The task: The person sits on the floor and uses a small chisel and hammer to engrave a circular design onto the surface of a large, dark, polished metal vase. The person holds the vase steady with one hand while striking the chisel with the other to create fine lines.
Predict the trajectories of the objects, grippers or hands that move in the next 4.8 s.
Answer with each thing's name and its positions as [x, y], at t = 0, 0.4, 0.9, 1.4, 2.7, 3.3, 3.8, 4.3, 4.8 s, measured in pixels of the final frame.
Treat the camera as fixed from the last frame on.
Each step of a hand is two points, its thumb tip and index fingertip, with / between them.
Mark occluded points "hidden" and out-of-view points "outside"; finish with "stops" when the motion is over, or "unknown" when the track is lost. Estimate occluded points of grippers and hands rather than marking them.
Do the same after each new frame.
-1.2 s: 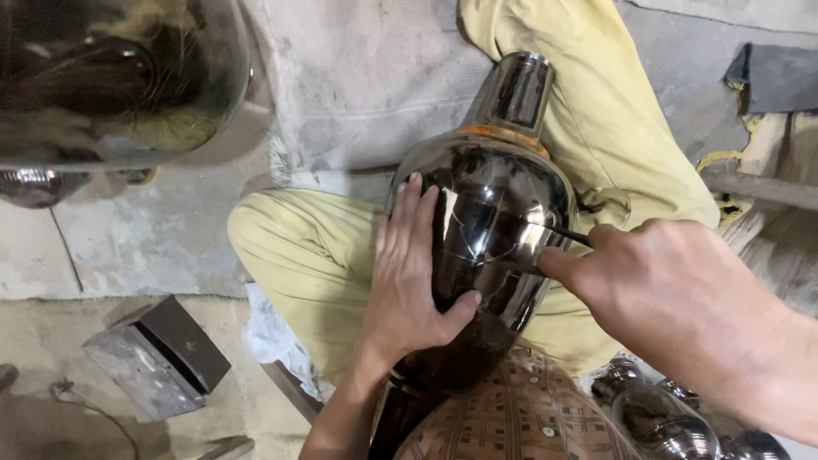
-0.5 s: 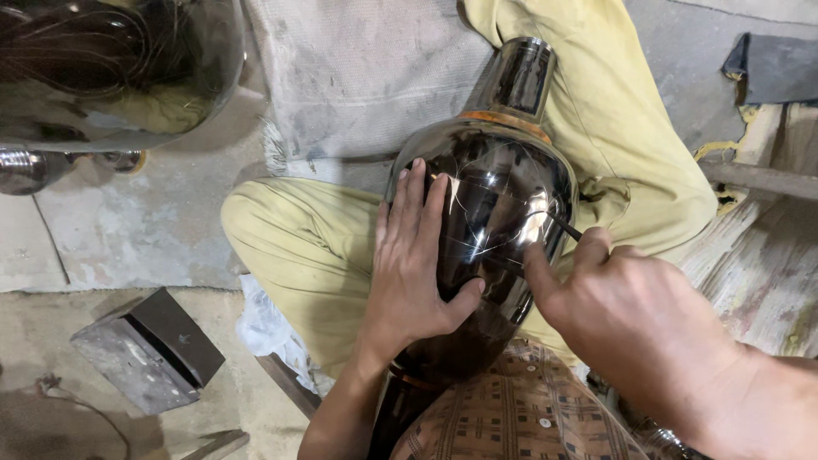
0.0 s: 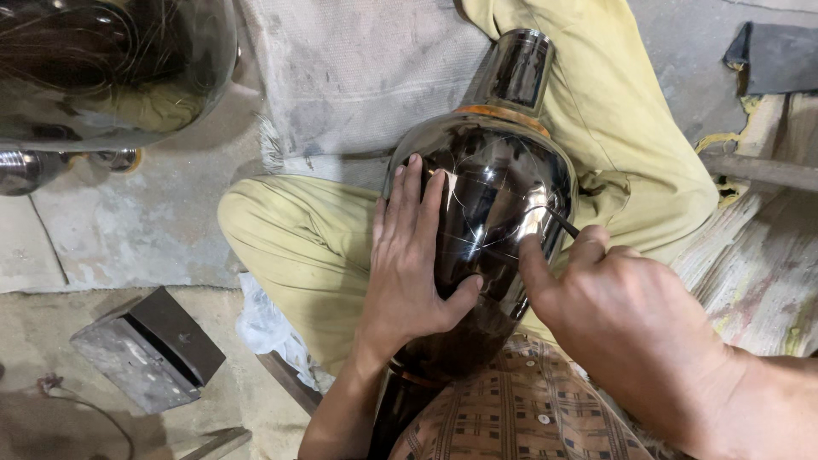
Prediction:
large dark polished vase with orange neck ring: [474, 230] [475, 229] [474, 229] [475, 224] [485, 214] [495, 212] [494, 216] [487, 239] [457, 249]
black metal divider compass: [569, 230] [570, 230] [572, 231] [573, 234] [600, 238] [601, 236] [599, 233] [630, 187] [579, 205]
left hand: [481, 277]/[431, 169] [479, 278]/[434, 169] [476, 277]/[429, 170] [472, 275]/[428, 166] [473, 272]/[420, 159] [481, 269]/[422, 157] [477, 271]/[420, 158] [439, 229]/[396, 147] [377, 201]/[373, 151]
right hand: [604, 279]/[546, 228] [599, 276]/[547, 229] [608, 269]/[536, 232] [599, 282]/[553, 242] [575, 288]/[562, 209] [587, 275]/[560, 204] [592, 265]/[556, 205] [589, 206]/[602, 154] [583, 204]/[565, 188]

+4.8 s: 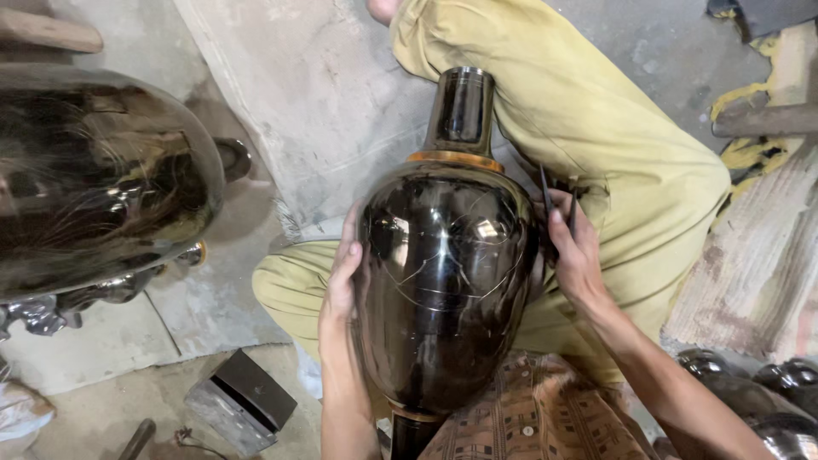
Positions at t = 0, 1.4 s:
large dark polished vase with orange neck ring: [444, 275] [435, 245]
black metal divider compass: [560, 211] [547, 246]
left hand: [356, 247]/[361, 204] [484, 296]/[482, 242]
right hand: [557, 210]/[548, 196] [536, 268]/[529, 193]

